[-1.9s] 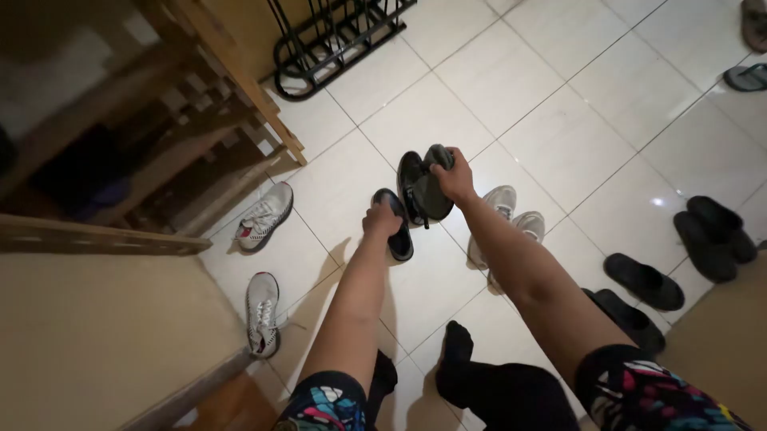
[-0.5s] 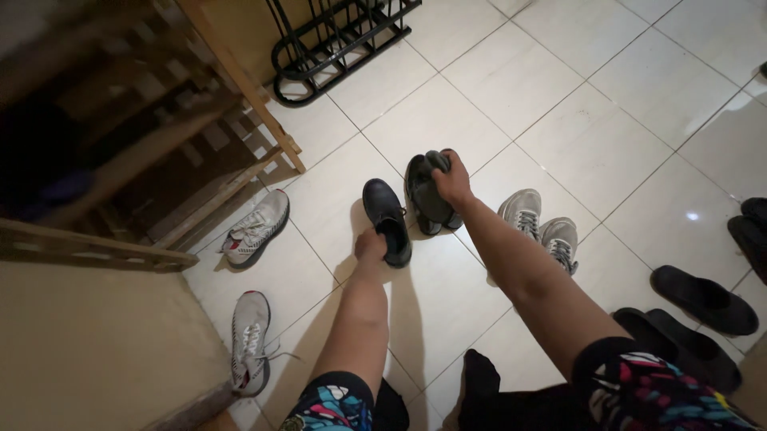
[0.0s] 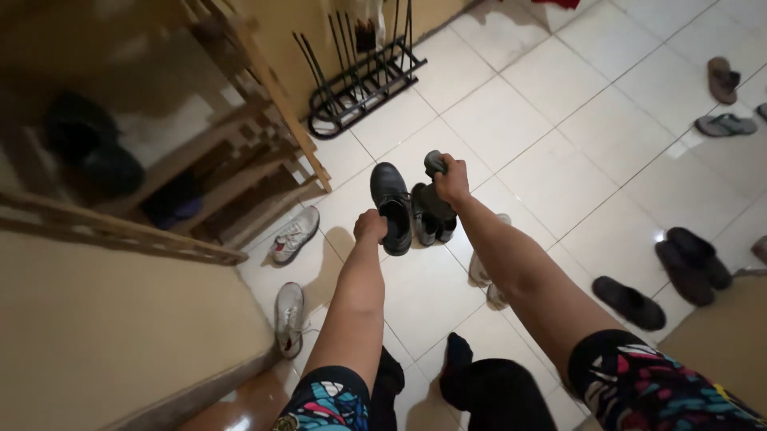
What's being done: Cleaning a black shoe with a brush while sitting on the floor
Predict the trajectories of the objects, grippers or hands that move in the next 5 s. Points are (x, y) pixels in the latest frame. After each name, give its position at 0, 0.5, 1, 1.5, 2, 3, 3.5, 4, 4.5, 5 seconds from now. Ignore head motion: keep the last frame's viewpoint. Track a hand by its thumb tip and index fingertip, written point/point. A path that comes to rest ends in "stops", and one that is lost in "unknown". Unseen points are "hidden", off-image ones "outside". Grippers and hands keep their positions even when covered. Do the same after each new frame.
black lace-up shoe with orange tag: (391, 207) (406, 201) (403, 193) (397, 188) (402, 188) (409, 169) (414, 158) (401, 141) (380, 118) (377, 108)
grey cleaning cloth mitt: (435, 178) (436, 176) (419, 175) (423, 176) (428, 185) (446, 151) (449, 141) (435, 128) (414, 116) (393, 98)
left hand: (381, 218)/(381, 226) (395, 214)/(393, 220) (393, 211)/(394, 212) (388, 212)/(386, 208) (394, 209)/(394, 218) (392, 190)/(391, 178) (383, 162)/(386, 166) (392, 138)/(401, 156) (386, 124)/(379, 133) (373, 109)/(365, 113)
right hand: (438, 173)/(438, 157) (430, 174)/(434, 155) (408, 178)/(419, 160) (423, 184)/(425, 162) (430, 195)/(429, 172) (427, 169)/(417, 161) (430, 155)/(423, 145) (418, 141)/(413, 130) (405, 113)/(407, 113) (386, 121)/(381, 98)

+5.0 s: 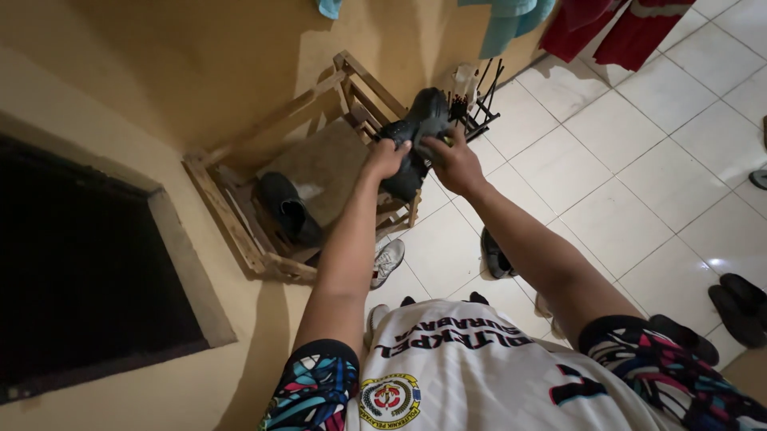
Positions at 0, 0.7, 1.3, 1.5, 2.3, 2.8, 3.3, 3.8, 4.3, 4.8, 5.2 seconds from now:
black lace-up shoe with orange tag: (413, 141) (423, 122) (425, 122) (431, 126) (431, 125) (429, 130) (429, 131) (427, 133) (421, 140) (424, 147) (434, 147)
grey cleaning cloth mitt: (436, 136) (452, 119) (450, 113) (475, 118) (467, 121) (478, 127) (478, 129) (469, 126) (453, 136) (458, 143) (482, 128)
left hand: (410, 143)/(400, 146) (431, 143)/(384, 104) (431, 148)/(424, 101) (431, 147)/(431, 101) (427, 146)/(434, 102) (427, 149)/(437, 105) (432, 152)/(432, 102) (436, 158)/(431, 104) (430, 154)/(430, 113) (423, 154)/(430, 119) (442, 173)/(435, 117)
right hand: (429, 159)/(424, 138) (446, 135)/(449, 106) (442, 141)/(439, 120) (467, 129)/(470, 101) (459, 145)/(458, 114) (471, 138)/(473, 107) (470, 137)/(475, 108) (462, 144)/(460, 115) (448, 154)/(447, 128) (456, 156)/(451, 125) (482, 126)/(482, 104)

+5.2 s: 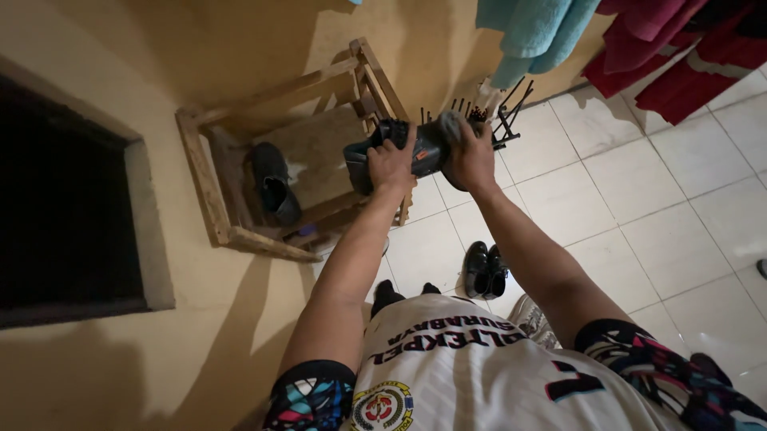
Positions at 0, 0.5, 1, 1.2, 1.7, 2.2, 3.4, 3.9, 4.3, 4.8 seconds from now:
black lace-up shoe with orange tag: (407, 153) (403, 147) (402, 146) (403, 146) (404, 147) (406, 144) (405, 145) (405, 140) (406, 137) (409, 144)
grey cleaning cloth mitt: (453, 140) (442, 131) (428, 127) (439, 123) (442, 133) (443, 127) (419, 129) (434, 126) (439, 128) (420, 134)
left hand: (412, 180)/(412, 124) (399, 153)/(415, 122) (402, 156)/(411, 123) (406, 171)/(413, 120) (401, 156)/(417, 120) (408, 176)/(419, 121) (397, 162)/(399, 151) (401, 150)/(416, 116) (397, 159)/(412, 117) (398, 155)/(399, 147)
right hand: (453, 139)/(456, 116) (446, 129)/(441, 118) (430, 136)/(426, 126) (433, 120)/(433, 109) (441, 131)/(445, 108) (438, 114)/(440, 103) (421, 147)/(421, 126) (437, 131)/(441, 113) (445, 129)/(453, 107) (421, 154)/(429, 130)

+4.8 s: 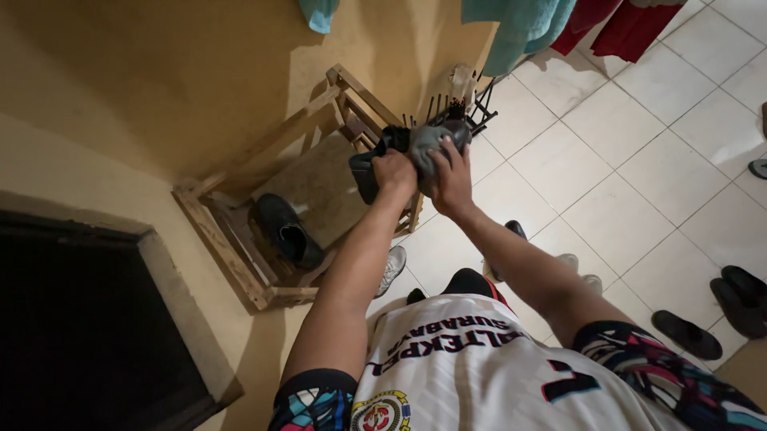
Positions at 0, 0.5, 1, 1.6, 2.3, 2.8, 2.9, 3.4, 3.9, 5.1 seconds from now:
grey cleaning cloth mitt: (427, 151) (458, 135) (446, 147) (426, 152) (434, 155) (435, 151) (449, 140) (437, 149) (439, 152) (470, 138)
left hand: (403, 170)/(401, 162) (413, 180)/(410, 126) (414, 180)/(411, 134) (408, 173)/(405, 166) (405, 164)/(409, 131) stops
right hand: (432, 169)/(436, 145) (464, 127)/(471, 110) (453, 150)/(457, 131) (436, 165)/(431, 148) (439, 169)/(436, 151) (434, 170)/(422, 152) (445, 152)/(435, 136) (436, 171)/(424, 153) (434, 166)/(426, 150) (463, 144)/(457, 122)

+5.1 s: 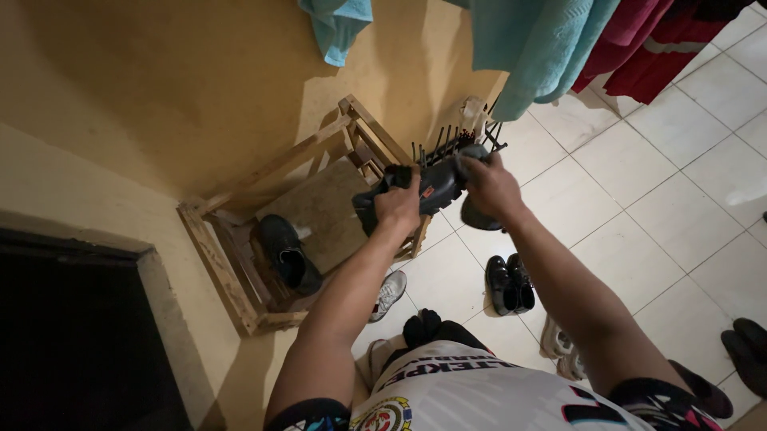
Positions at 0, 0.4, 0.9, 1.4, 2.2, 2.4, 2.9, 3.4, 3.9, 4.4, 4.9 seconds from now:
grey cleaning cloth mitt: (475, 177) (450, 188) (444, 189) (457, 184) (440, 209) (443, 205) (449, 196) (463, 187) (466, 184) (460, 191) (449, 200)
left hand: (411, 218)/(413, 164) (412, 217)/(411, 165) (410, 221)/(407, 170) (411, 224)/(406, 173) (410, 224)/(403, 170) (408, 223)/(403, 176) (408, 228)/(404, 172) (409, 217)/(407, 172) (406, 213)/(418, 176) (412, 218)/(428, 182) (411, 216)/(424, 181)
right hand: (467, 183)/(463, 161) (446, 204)/(436, 184) (440, 209)/(434, 185) (457, 200)/(450, 173) (436, 229)/(427, 210) (441, 226)/(428, 208) (444, 221)/(435, 204) (461, 194)/(459, 172) (461, 186)/(459, 166) (452, 187)/(452, 172) (441, 192)/(432, 175)

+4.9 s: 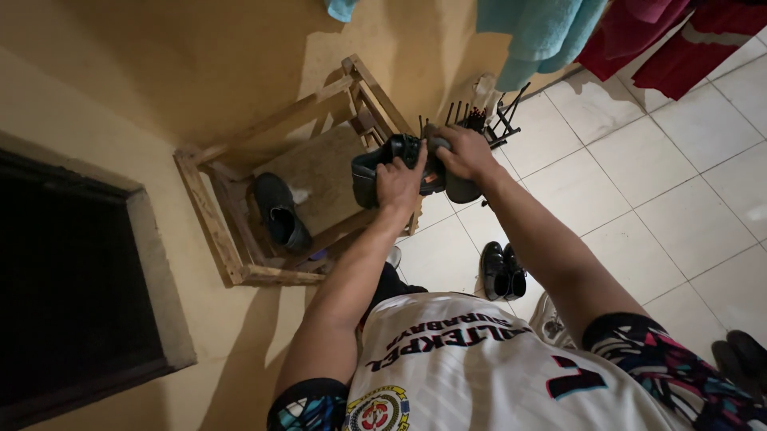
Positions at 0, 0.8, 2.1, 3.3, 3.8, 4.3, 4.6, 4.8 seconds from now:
black lace-up shoe with orange tag: (415, 168) (414, 167) (434, 156) (432, 163) (438, 166) stops
grey cleaning cloth mitt: (447, 159) (461, 149) (452, 151) (461, 152) (453, 155) (450, 157) (446, 152) (432, 168)
left hand: (408, 176)/(424, 142) (406, 180)/(424, 138) (427, 182)/(422, 125) (427, 195)/(421, 150) (426, 196)/(420, 152) (426, 199)/(419, 146) (425, 195)/(417, 150) (422, 196)/(413, 153)
right hand: (439, 150)/(433, 133) (460, 133)/(455, 121) (449, 177)/(445, 155) (465, 171)/(454, 157) (455, 177)/(445, 163) (451, 175)/(443, 161) (445, 170)/(436, 158) (441, 189)/(429, 175)

